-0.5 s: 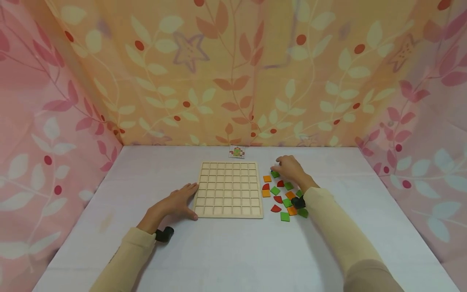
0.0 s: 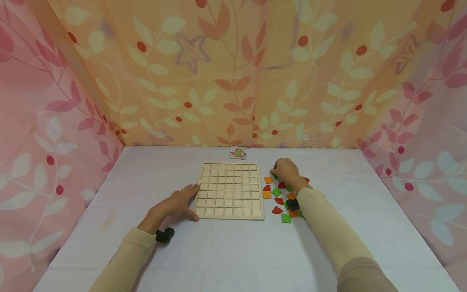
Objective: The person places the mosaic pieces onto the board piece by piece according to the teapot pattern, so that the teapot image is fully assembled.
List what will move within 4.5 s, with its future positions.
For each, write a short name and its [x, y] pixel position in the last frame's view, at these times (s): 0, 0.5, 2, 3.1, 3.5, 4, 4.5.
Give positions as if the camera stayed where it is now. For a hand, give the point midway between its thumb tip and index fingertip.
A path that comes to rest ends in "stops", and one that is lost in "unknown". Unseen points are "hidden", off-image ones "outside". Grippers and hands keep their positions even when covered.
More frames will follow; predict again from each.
blue semicircle tile: [274, 169] [273, 168] [232, 166] stops
right hand: [273, 173] [274, 171] [230, 166] [236, 163] [253, 163] [267, 167] [278, 170]

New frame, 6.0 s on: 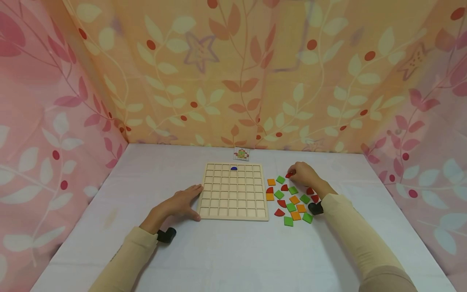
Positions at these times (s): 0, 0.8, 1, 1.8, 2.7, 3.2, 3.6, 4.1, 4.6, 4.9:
red quarter-circle tile: [289, 174] [280, 170] [276, 169] [256, 166] [237, 167] [229, 172] [226, 173] stops
right hand: [289, 177] [279, 172] [275, 171] [254, 168] [235, 170] [229, 173] [225, 175] [224, 175] [224, 176] [231, 170]

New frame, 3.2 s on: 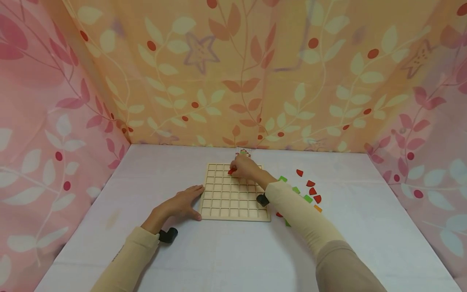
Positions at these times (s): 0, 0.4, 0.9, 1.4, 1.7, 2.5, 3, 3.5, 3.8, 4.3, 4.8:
orange square tile: [273, 182] [273, 182] [273, 182] [273, 182] [273, 182] [273, 182] [273, 182] [273, 182] [273, 180] [261, 174] [245, 173]
right hand: [230, 174] [226, 176] [225, 176] [226, 176] [232, 171] [265, 175] [271, 183] [271, 184] [271, 183] [259, 175] [242, 174]

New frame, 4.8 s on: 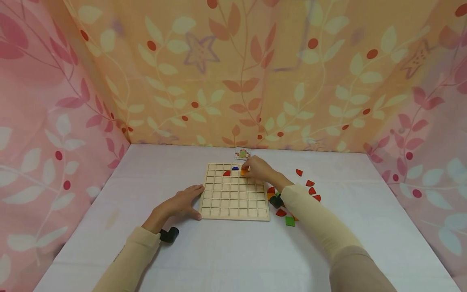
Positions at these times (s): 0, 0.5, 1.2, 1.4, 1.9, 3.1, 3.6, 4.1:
orange square tile: [244, 173] [237, 172] stops
right hand: [242, 173] [234, 174] [233, 175] [232, 175] [237, 172] [288, 167] [298, 175] [298, 175]

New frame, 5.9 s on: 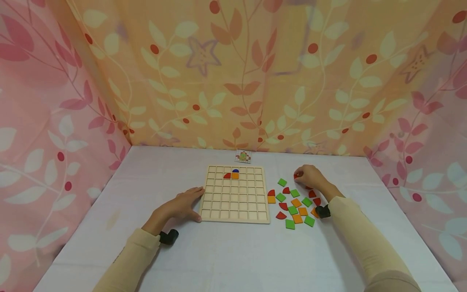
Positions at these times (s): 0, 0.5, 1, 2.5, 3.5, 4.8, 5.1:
red quarter-circle tile: [297, 174] [294, 172] [289, 170] [254, 169] [243, 173] stops
right hand: [294, 178] [291, 175] [285, 173] [250, 172] [239, 176] [275, 174] [280, 180]

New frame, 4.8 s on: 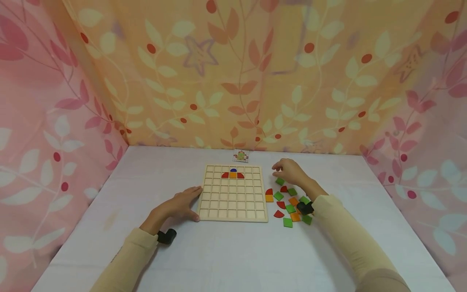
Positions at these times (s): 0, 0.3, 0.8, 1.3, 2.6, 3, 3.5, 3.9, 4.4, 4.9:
green square tile: [280, 182] [280, 182] [280, 182] [280, 181] [254, 176] [245, 175] [231, 178] [225, 179] stops
right hand: [272, 173] [277, 178] [278, 182] [277, 182] [252, 177] [243, 177] [229, 180] [224, 181] stops

